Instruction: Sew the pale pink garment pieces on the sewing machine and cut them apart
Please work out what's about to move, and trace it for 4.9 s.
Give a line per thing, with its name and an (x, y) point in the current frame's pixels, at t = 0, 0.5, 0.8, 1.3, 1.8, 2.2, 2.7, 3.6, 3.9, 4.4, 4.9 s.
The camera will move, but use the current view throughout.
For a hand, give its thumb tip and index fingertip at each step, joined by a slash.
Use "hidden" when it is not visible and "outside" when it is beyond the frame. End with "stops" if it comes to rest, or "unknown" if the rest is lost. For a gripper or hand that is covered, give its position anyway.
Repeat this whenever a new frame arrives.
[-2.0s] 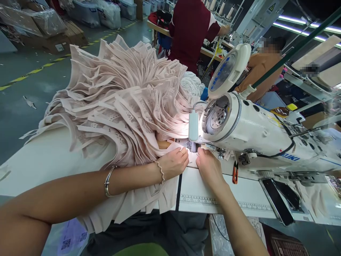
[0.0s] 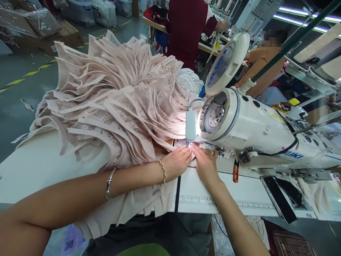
pale pink garment piece: (155, 132) (153, 130) (153, 129) (153, 127) stops
left hand: (189, 159)/(192, 154) (187, 156)/(191, 153) (188, 155)/(191, 152) (187, 154)/(191, 151) (180, 150)/(185, 150) (183, 151)/(187, 149) (185, 153)/(184, 155) (183, 153)/(186, 151) (181, 151)/(188, 146) (183, 152)/(188, 153) (185, 153)/(184, 157)
right hand: (201, 156)/(190, 146) (201, 156)/(190, 145) (201, 156)/(190, 145) (200, 155)/(190, 144) (198, 155)/(188, 150) (198, 155)/(192, 150) (193, 154)/(190, 159) (195, 154)/(192, 155) (196, 154)/(193, 149) (194, 155)/(191, 155) (192, 154)/(188, 158)

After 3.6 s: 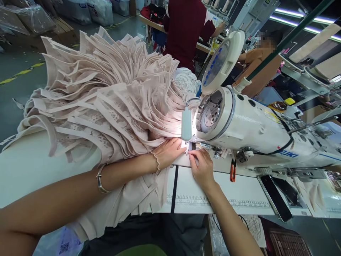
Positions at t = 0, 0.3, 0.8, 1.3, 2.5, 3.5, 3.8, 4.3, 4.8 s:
left hand: (179, 153)/(183, 151) (177, 151)/(185, 146) (180, 152)/(184, 153) (182, 153)/(181, 157) (184, 154)/(181, 155) (173, 153)/(183, 152) (174, 153)/(182, 153) (178, 152)/(182, 150) (179, 152)/(179, 149)
right hand: (191, 154)/(188, 156) (193, 154)/(189, 149) (191, 155)/(188, 155) (189, 154)/(185, 158) (193, 155)/(188, 155) (196, 157)/(185, 158) (196, 157)/(185, 159) (196, 157)/(185, 153) (197, 157)/(184, 147)

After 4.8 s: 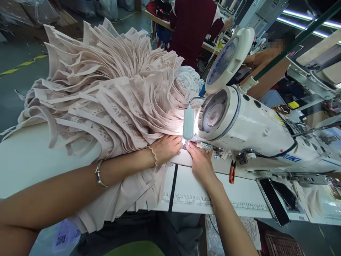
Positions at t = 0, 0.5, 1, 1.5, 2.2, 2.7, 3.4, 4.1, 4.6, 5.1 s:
pale pink garment piece: (150, 121) (149, 122) (154, 112) (154, 111) (155, 109) (155, 105) (154, 99) stops
pale pink garment piece: hidden hidden hidden hidden hidden hidden (144, 142) (148, 135) (148, 133) (147, 138)
left hand: (179, 150)/(179, 148) (179, 147)/(177, 149) (180, 143)/(181, 141) (181, 143)/(183, 140) (180, 144)/(181, 140) (180, 133)/(180, 134) (162, 171)/(157, 166) (173, 154)/(174, 156) (178, 157)/(184, 157) (177, 158)/(182, 153)
right hand: (197, 157)/(184, 146) (197, 150)/(189, 142) (200, 155)/(189, 146) (197, 154)/(188, 144) (199, 156)/(188, 142) (196, 152)/(188, 143) (176, 179)/(171, 174) (216, 158)/(208, 151) (203, 157)/(198, 157) (204, 159)/(200, 157)

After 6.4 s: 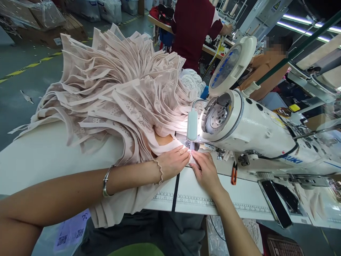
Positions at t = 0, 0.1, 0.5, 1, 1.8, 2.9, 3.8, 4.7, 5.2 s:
pale pink garment piece: (153, 139) (153, 139) (153, 130) (152, 128) (152, 127) (153, 121) (154, 124) stops
left hand: (184, 161)/(190, 158) (185, 158)/(188, 156) (188, 160)/(190, 157) (188, 158)/(191, 154) (187, 154)/(190, 152) unknown
right hand: (192, 163)/(190, 153) (191, 162)/(189, 152) (198, 156)/(189, 147) (200, 157)/(190, 146) (200, 157)/(190, 145) (190, 155)/(189, 151) (196, 155)/(191, 153) (196, 155)/(193, 157) (198, 159)/(190, 157)

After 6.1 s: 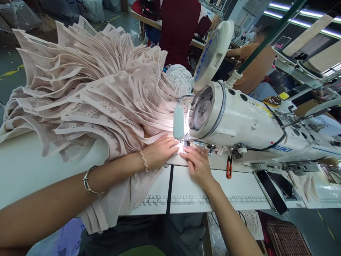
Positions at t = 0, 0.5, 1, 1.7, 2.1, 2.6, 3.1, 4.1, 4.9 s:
pale pink garment piece: (141, 125) (141, 122) (141, 123) (142, 116) (144, 115) (145, 114) (144, 114) (143, 110) (144, 100)
left hand: (172, 152)/(177, 152) (175, 147)/(175, 148) (176, 150)/(173, 146) (177, 147)/(176, 141) (177, 146)/(178, 141) (177, 145)/(177, 140) (177, 145)/(177, 140) (175, 138)/(178, 139) (159, 157)/(165, 157)
right hand: (191, 157)/(180, 156) (191, 156)/(180, 150) (192, 155)/(181, 146) (194, 152)/(184, 147) (194, 152)/(184, 143) (194, 153)/(183, 143) (193, 153)/(183, 142) (185, 149)/(183, 142) (203, 153)/(199, 148)

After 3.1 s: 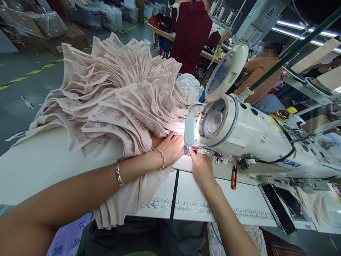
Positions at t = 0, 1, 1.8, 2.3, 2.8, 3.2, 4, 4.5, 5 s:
pale pink garment piece: (157, 118) (156, 115) (159, 107) (159, 107) (159, 107) (159, 107) hidden hidden hidden
pale pink garment piece: hidden hidden (153, 146) (151, 142) (152, 143) (153, 139) (150, 137) (151, 142) (150, 143)
left hand: (183, 150)/(184, 146) (183, 143)/(185, 144) (166, 161)/(171, 161) (169, 154)/(173, 159) (158, 178)/(170, 180) (173, 157)/(173, 158) (171, 145)/(169, 149) (180, 164)/(184, 160) (178, 158)/(183, 155)
right hand: (199, 159)/(189, 148) (191, 155)/(189, 148) (209, 160)/(205, 155) (210, 166)/(206, 165) (194, 168)/(190, 168) (196, 169)/(184, 159) (199, 164)/(196, 164) (202, 164)/(197, 166) (192, 158)/(191, 158)

